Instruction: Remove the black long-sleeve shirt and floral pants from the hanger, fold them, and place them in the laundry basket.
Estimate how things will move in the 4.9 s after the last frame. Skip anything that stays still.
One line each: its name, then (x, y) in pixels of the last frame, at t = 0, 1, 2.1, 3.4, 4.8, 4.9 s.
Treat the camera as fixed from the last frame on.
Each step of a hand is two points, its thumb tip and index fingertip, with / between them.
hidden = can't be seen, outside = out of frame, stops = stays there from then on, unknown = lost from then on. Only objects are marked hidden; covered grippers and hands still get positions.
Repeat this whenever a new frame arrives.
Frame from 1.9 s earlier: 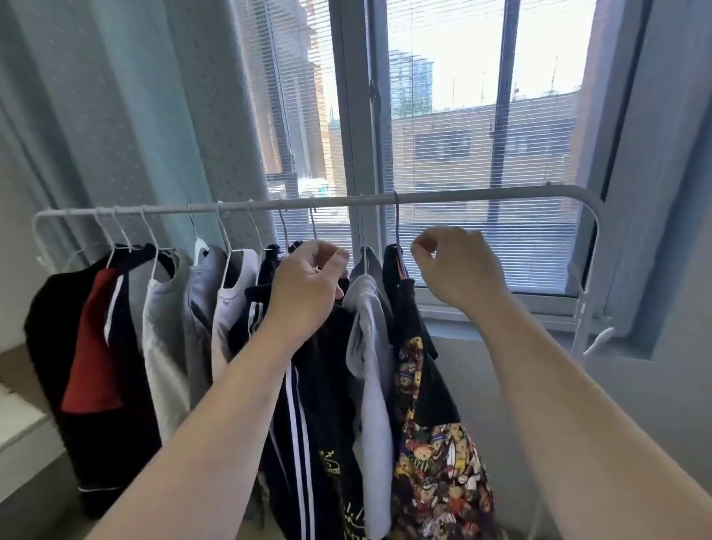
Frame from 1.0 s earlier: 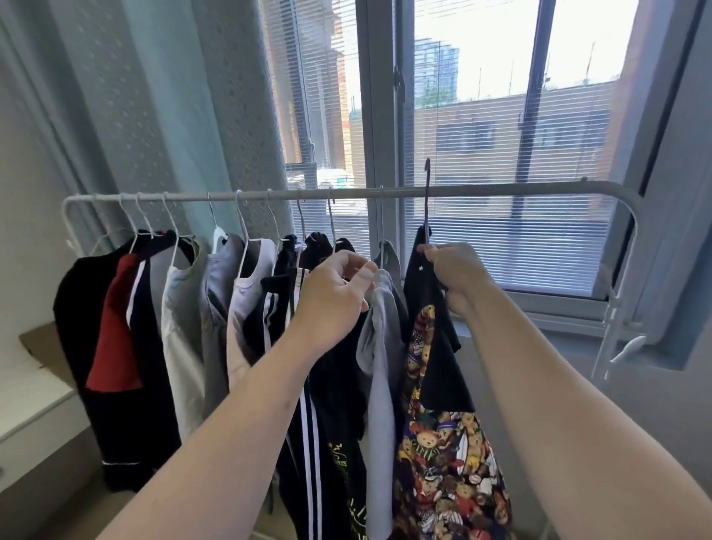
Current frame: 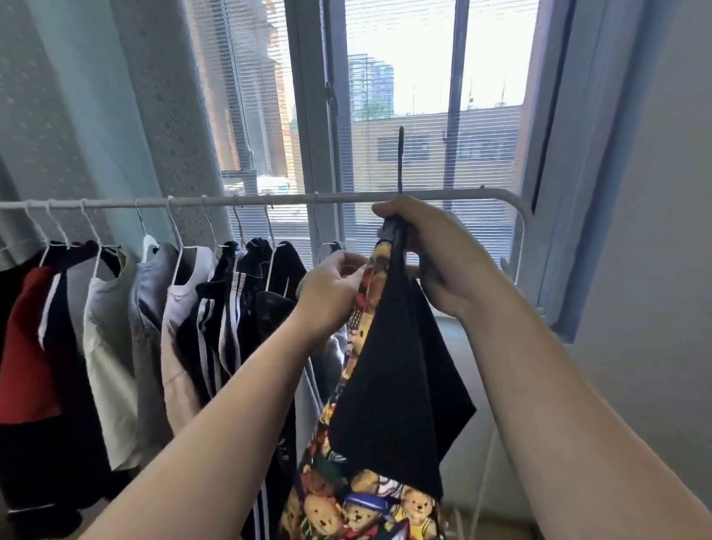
black sweatshirt with teddy bear print: (384, 429) (536, 439) (241, 489) outside hidden hidden
purple clothes hanger: (400, 189) (552, 251) (235, 271) outside hidden hidden
left hand: (356, 274)/(365, 260) (442, 239)/(433, 243) (197, 276)/(138, 317) unknown
right hand: (370, 212)/(383, 236) (601, 298)/(575, 304) (249, 272)/(298, 310) outside outside outside

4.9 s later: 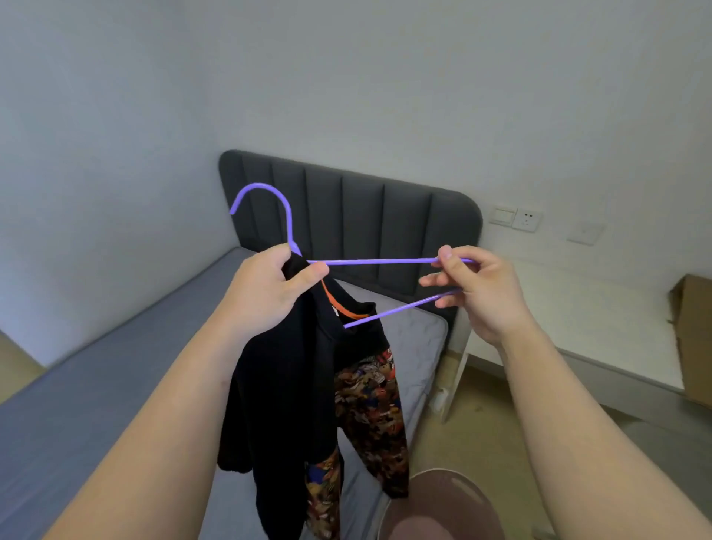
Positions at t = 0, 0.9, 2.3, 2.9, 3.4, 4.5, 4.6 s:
black sweatshirt with teddy bear print: (309, 384) (234, 387) (298, 378) (229, 402) outside outside outside
purple clothes hanger: (332, 264) (396, 284) (353, 386) stops
left hand: (320, 261)/(307, 276) (189, 286)/(194, 295) (309, 345)/(304, 354) (123, 381)/(140, 372) outside outside outside
right hand: (443, 247)/(434, 260) (457, 338)/(452, 339) (334, 378)/(338, 352) (293, 336)/(294, 340) (218, 399)/(248, 412) outside outside

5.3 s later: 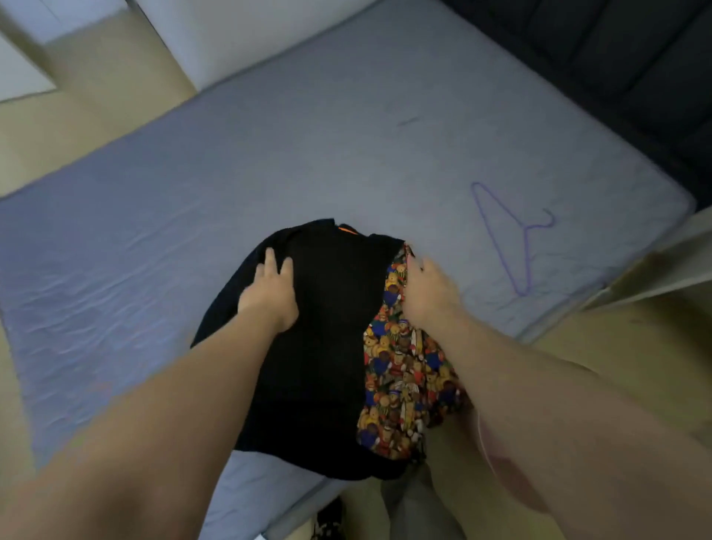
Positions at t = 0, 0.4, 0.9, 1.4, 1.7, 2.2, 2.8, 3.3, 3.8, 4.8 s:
black sweatshirt with teddy bear print: (332, 345) (350, 307) (347, 313) (361, 313) (383, 341) (416, 334) (415, 349) (363, 326) (348, 335) (340, 354)
left hand: (282, 301)/(285, 254) (354, 346)/(357, 317) (423, 319)/(416, 314) (440, 313)/(434, 306) (421, 300)/(425, 277) (458, 276)/(464, 269) (464, 292)/(468, 269) (371, 383)/(362, 367) (274, 431)/(267, 387) (266, 437)/(260, 426)
right hand: (410, 300)/(413, 256) (427, 359)/(427, 352) (433, 368)/(439, 359) (508, 340)/(511, 335) (503, 327)/(510, 329) (527, 309)/(546, 300) (528, 321)/(535, 304) (436, 371)/(445, 348) (403, 425)/(412, 417) (391, 444)/(410, 409)

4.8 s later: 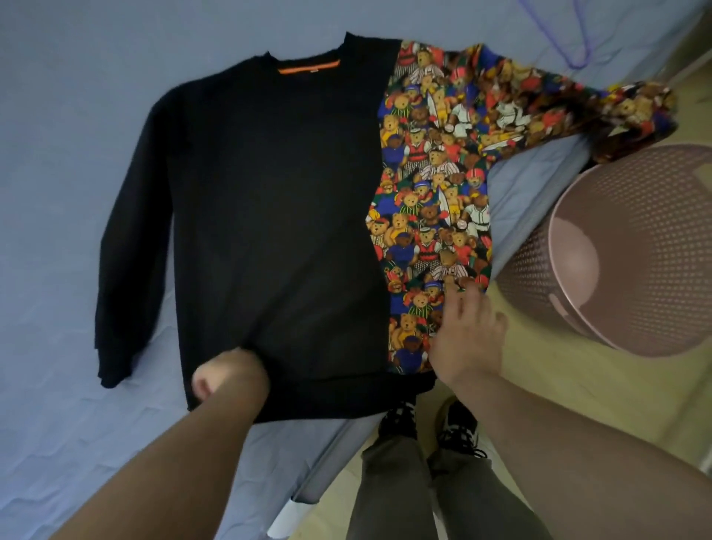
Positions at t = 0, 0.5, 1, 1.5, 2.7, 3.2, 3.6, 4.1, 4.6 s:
black sweatshirt with teddy bear print: (323, 234) (327, 218) (367, 176) (354, 182) (315, 217) (327, 198) (326, 201) (323, 204) (323, 207)
left hand: (248, 384)/(238, 372) (402, 247)/(402, 229) (512, 199)/(505, 170) (553, 183)/(516, 199) (370, 265)/(356, 259) (350, 230)/(318, 224) (371, 271)/(356, 234) (346, 288)/(330, 247) (340, 254)/(319, 240)
right hand: (437, 338)/(454, 281) (512, 191)/(521, 162) (629, 93)/(627, 83) (528, 112)/(516, 101) (426, 125)/(413, 91) (444, 97)/(451, 62) (441, 126)/(457, 99) (442, 174)/(470, 120) (471, 120)/(478, 127)

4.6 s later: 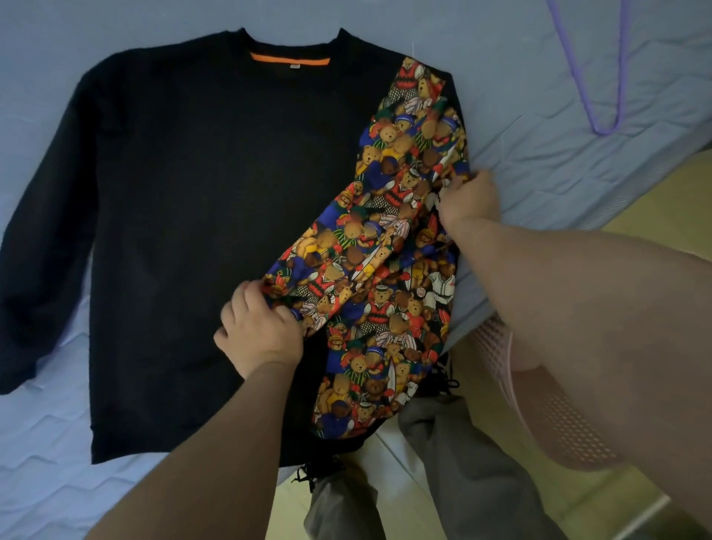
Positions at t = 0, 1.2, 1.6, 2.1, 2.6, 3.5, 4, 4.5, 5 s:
black sweatshirt with teddy bear print: (269, 245) (271, 244) (267, 245) (265, 244) (265, 247) (254, 251) (249, 253) (251, 243) (259, 246)
left hand: (277, 305)/(259, 282) (254, 293)/(259, 299) (277, 309)/(273, 309) (254, 330)/(220, 317) (248, 356)/(241, 370) (214, 341)/(199, 345) (200, 345)/(174, 328) (317, 349)/(268, 288) (310, 352)/(316, 309)
right hand: (462, 174)/(471, 180) (478, 174)/(474, 192) (447, 166)/(464, 142) (377, 183)/(369, 154) (352, 200)/(351, 193) (286, 215)/(295, 214) (318, 258)/(329, 226) (392, 221)/(412, 183) (381, 168)/(382, 127)

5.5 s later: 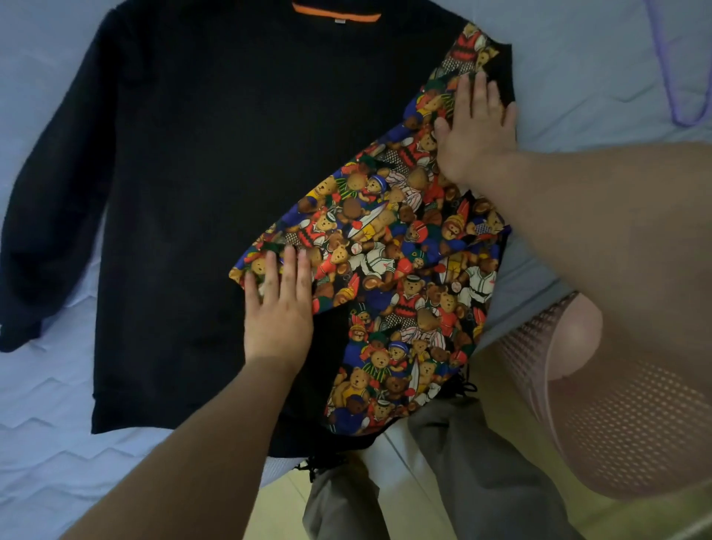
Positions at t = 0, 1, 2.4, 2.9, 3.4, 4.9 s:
black sweatshirt with teddy bear print: (287, 212) (274, 225) (261, 251) (307, 242) (317, 223) (306, 215)
left hand: (300, 296)/(296, 248) (124, 327)/(105, 325) (179, 291)/(193, 307) (157, 175)/(190, 197) (158, 142)/(202, 163) (161, 148)/(162, 155)
right hand: (445, 118)/(470, 78) (181, 261)/(163, 216) (201, 329)/(229, 310) (252, 392)/(285, 368) (236, 71)/(264, 115) (153, 45)/(173, 37)

